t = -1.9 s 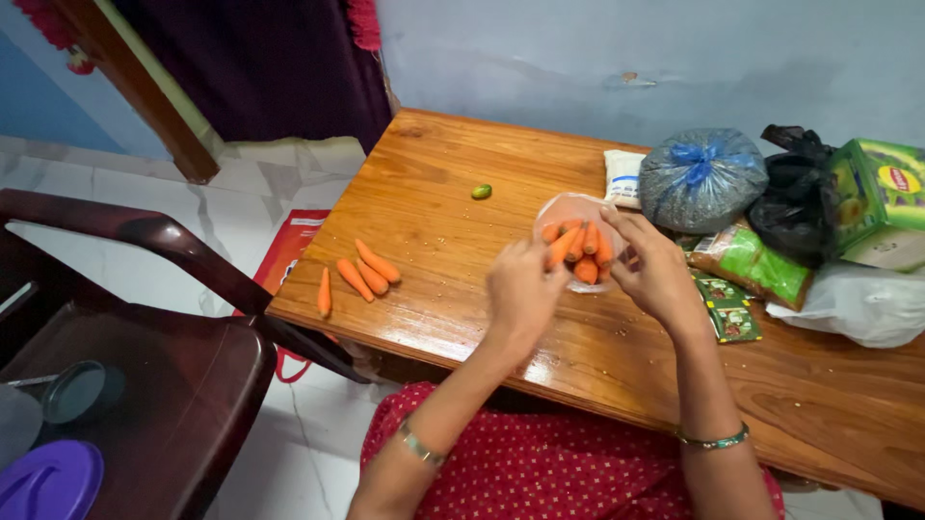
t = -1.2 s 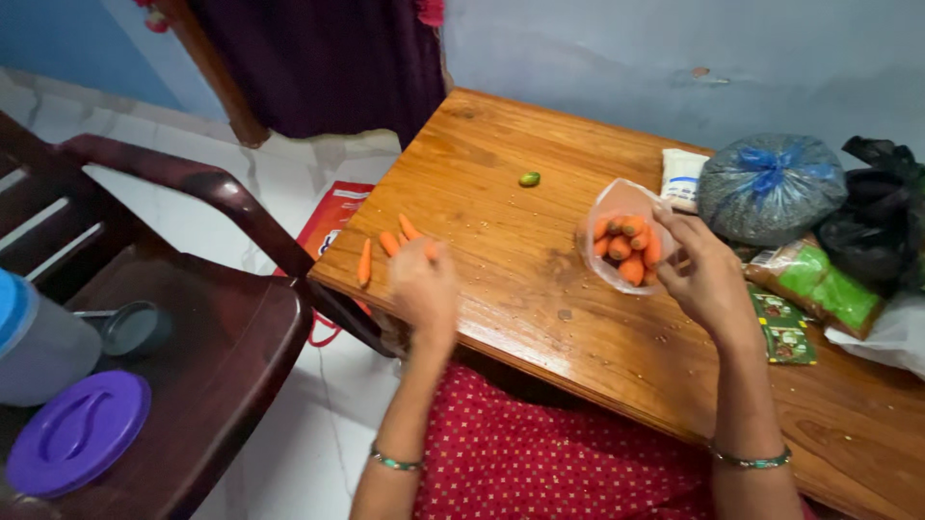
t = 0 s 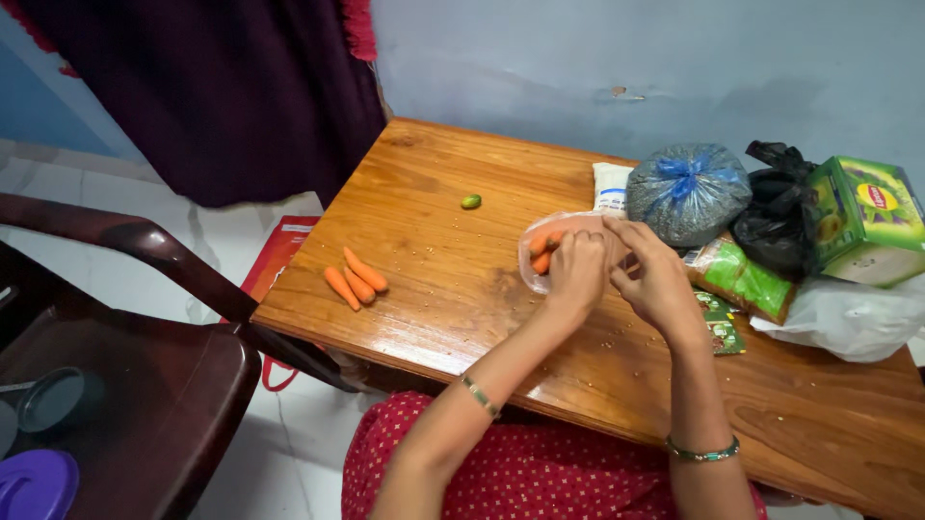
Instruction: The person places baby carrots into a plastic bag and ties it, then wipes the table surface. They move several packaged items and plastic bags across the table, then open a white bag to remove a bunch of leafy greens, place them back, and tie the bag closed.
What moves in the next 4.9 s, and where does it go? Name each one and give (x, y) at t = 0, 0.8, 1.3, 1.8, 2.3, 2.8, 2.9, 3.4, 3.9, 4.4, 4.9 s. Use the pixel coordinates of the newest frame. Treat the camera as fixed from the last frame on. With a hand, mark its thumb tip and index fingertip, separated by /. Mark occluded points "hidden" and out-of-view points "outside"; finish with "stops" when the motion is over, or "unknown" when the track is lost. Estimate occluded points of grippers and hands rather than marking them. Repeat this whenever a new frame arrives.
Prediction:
clear plastic bag: (556, 248) (563, 253) (565, 255) (566, 255) (577, 247) (568, 256) (567, 256) (579, 254) (589, 247) (577, 251) (571, 253)
orange carrot: (341, 287) (341, 287) (331, 297) (531, 264) hidden hidden hidden hidden hidden hidden hidden
left hand: (599, 254)/(597, 244) (335, 274)/(309, 256) (325, 302)/(319, 279) (523, 275)/(512, 250) (588, 245)/(584, 241) (380, 291)/(348, 277) (372, 295)/(348, 285) (552, 263)/(546, 248) (580, 255)/(571, 247) (569, 252)/(568, 234) (384, 276)/(355, 243)

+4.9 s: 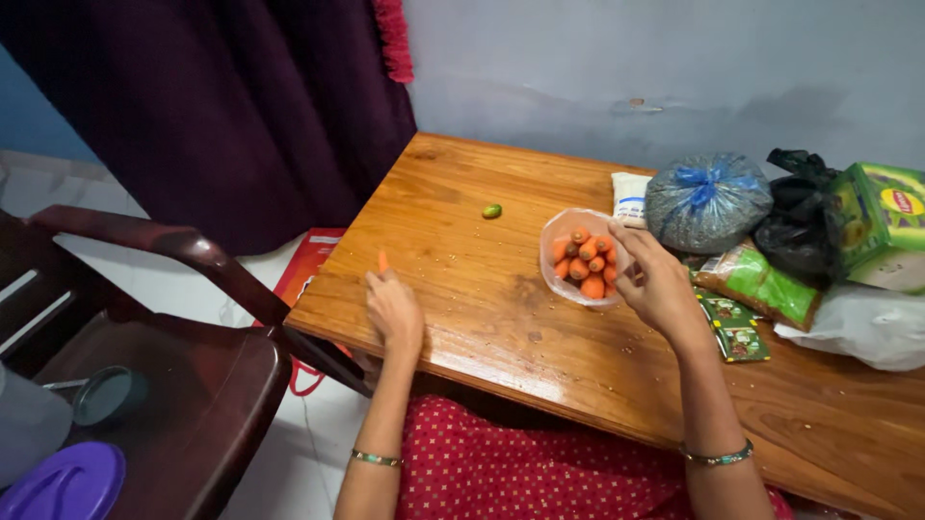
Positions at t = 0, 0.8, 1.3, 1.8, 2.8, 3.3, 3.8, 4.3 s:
clear plastic bag: (582, 259) (590, 262) (589, 261) (592, 264) (595, 314) (595, 329) (590, 322) (592, 320)
left hand: (402, 282)/(375, 250) (569, 235)/(564, 224) (555, 246)/(554, 235) (531, 230)/(510, 241) (533, 335)/(516, 347) (517, 379)/(533, 280) (538, 357)/(538, 346) (518, 327)/(506, 300)
right hand: (618, 276)/(614, 226) (622, 284)/(616, 231) (626, 276)/(617, 226) (665, 251)/(681, 229) (689, 366)/(688, 363) (656, 406)/(670, 328) (631, 406)/(614, 380) (684, 372)/(699, 336)

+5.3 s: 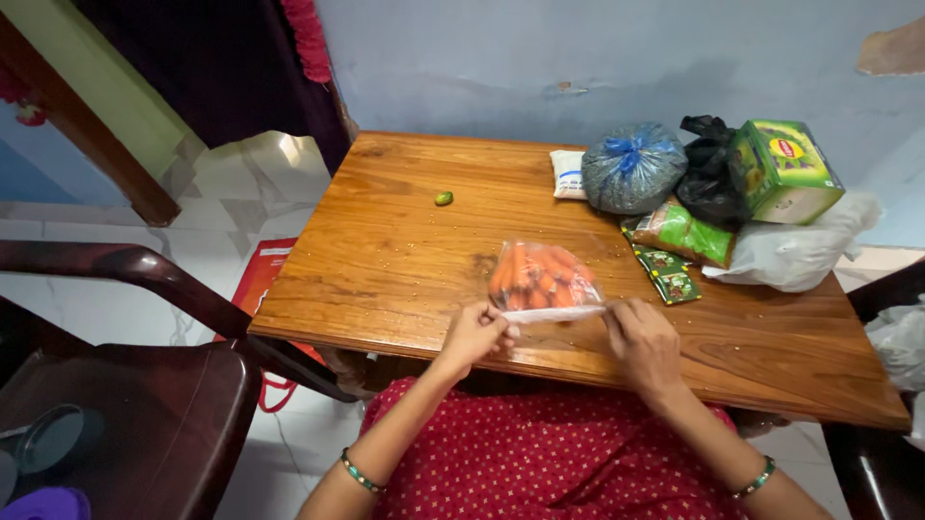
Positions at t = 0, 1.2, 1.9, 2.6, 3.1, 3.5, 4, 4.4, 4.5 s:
clear plastic bag: (543, 283) (529, 306) (523, 315) (505, 318) (554, 292) (536, 303) (546, 290) (526, 250) (529, 255)
left hand: (505, 318)/(505, 323) (491, 269)/(502, 260) (480, 284)/(479, 272) (461, 271)/(464, 268) (511, 255)/(513, 245) (503, 264)/(502, 263) (503, 254)/(504, 258) (562, 191)/(567, 193) (560, 193)/(559, 196)
right hand: (606, 313)/(611, 310) (497, 265)/(502, 261) (480, 263)/(479, 267) (490, 292)/(480, 261) (521, 252)/(525, 241) (531, 263)/(535, 261) (547, 259)/(554, 251) (549, 218)/(561, 208) (547, 216)/(558, 206)

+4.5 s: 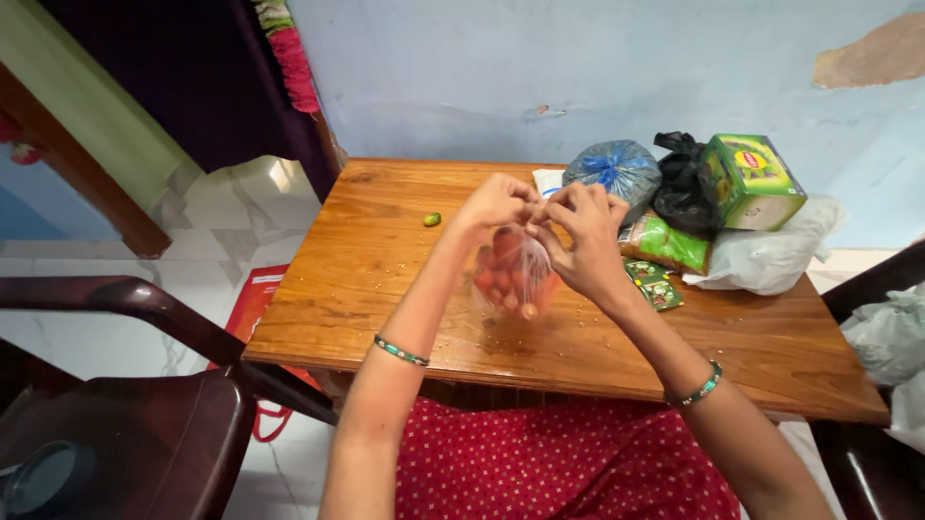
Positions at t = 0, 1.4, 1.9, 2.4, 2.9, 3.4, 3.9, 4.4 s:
clear plastic bag: (515, 272) (510, 315) (514, 309) (516, 301) (571, 286) outside outside outside
left hand: (542, 211)/(541, 213) (517, 253)/(510, 262) (515, 247)/(518, 256) (488, 264)/(485, 249) (561, 292)/(547, 263) (896, 466)/(918, 382) (887, 479)/(898, 436) (870, 474)/(880, 435)
right hand: (528, 234)/(538, 223) (525, 271)/(527, 230) (527, 264)/(527, 256) (530, 280)/(534, 264) (559, 310)/(595, 257) outside outside outside

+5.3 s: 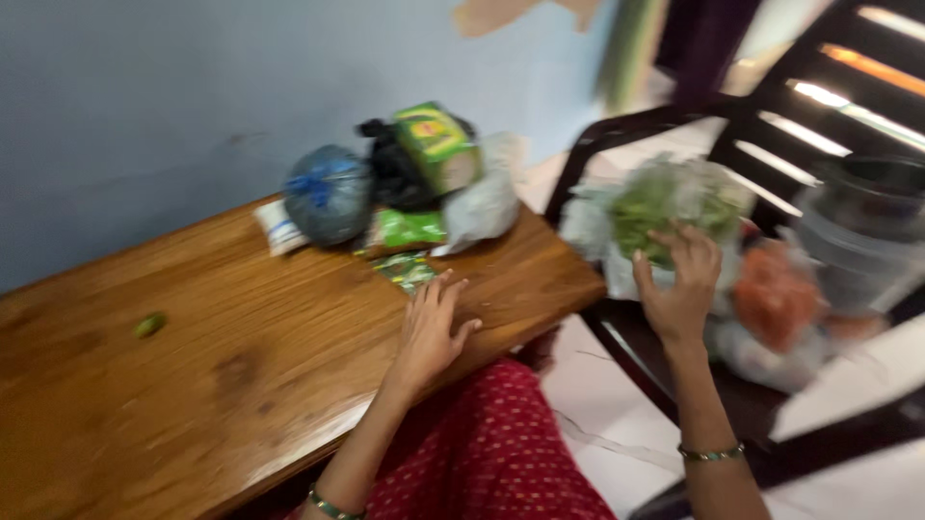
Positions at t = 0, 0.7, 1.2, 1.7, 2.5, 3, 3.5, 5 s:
small green gourd: (149, 325) (149, 325) (149, 325) (168, 325) (149, 343) (300, 294) (671, 322) (652, 354)
left hand: (476, 323)/(461, 280) (215, 340)/(160, 329) (103, 414)/(72, 419) (133, 387)/(110, 392) (166, 379)/(146, 381) (230, 343)/(210, 336) (392, 322)/(377, 304) (289, 342)/(270, 334)
right hand: (639, 258)/(652, 238) (377, 261)/(377, 241) (260, 230)/(246, 210) (181, 328)/(162, 319) (167, 348)/(134, 333) (306, 304)/(316, 283) (660, 324)/(680, 317) (397, 307)/(402, 282)

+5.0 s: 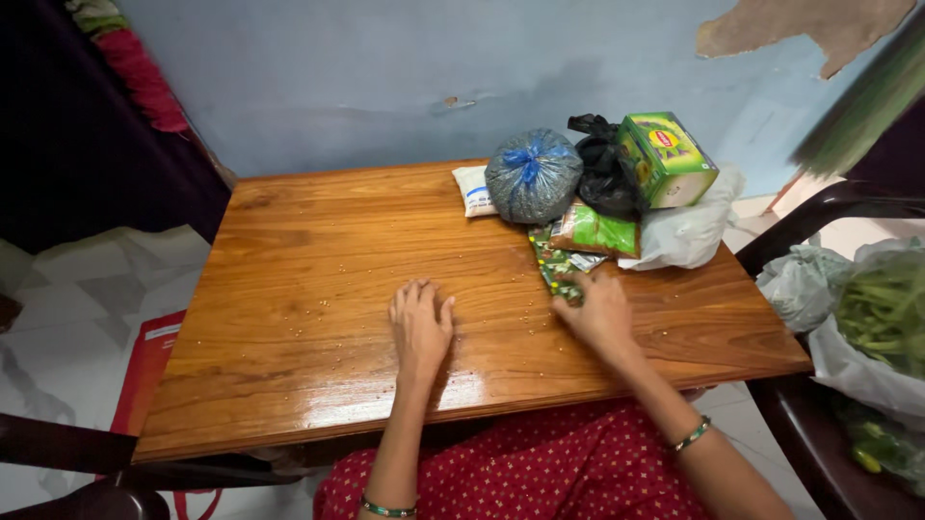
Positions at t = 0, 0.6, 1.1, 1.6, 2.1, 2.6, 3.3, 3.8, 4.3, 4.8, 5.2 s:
strip of green sachets: (561, 267) (508, 249) (404, 290) (152, 394) (169, 397) (263, 340) (209, 353) (334, 317) (319, 324) (272, 341) (268, 333)
left hand: (449, 299)/(434, 285) (488, 308)/(416, 254) (377, 291)/(403, 259) (144, 363)/(123, 369) (155, 368)/(154, 364) (262, 312)/(256, 307) (227, 322)/(208, 319) (345, 288)/(338, 283) (328, 293)/(321, 290) (254, 310)/(261, 312) (249, 298)/(255, 299)
right hand: (556, 302)/(567, 278) (519, 243)/(529, 216) (413, 261)/(424, 235) (284, 362)/(280, 345) (231, 354)/(253, 300) (438, 274)/(473, 244) (324, 405)/(313, 348) (506, 307)/(520, 271) (501, 387)/(483, 339) (298, 299)/(294, 261) (258, 231)/(284, 200)

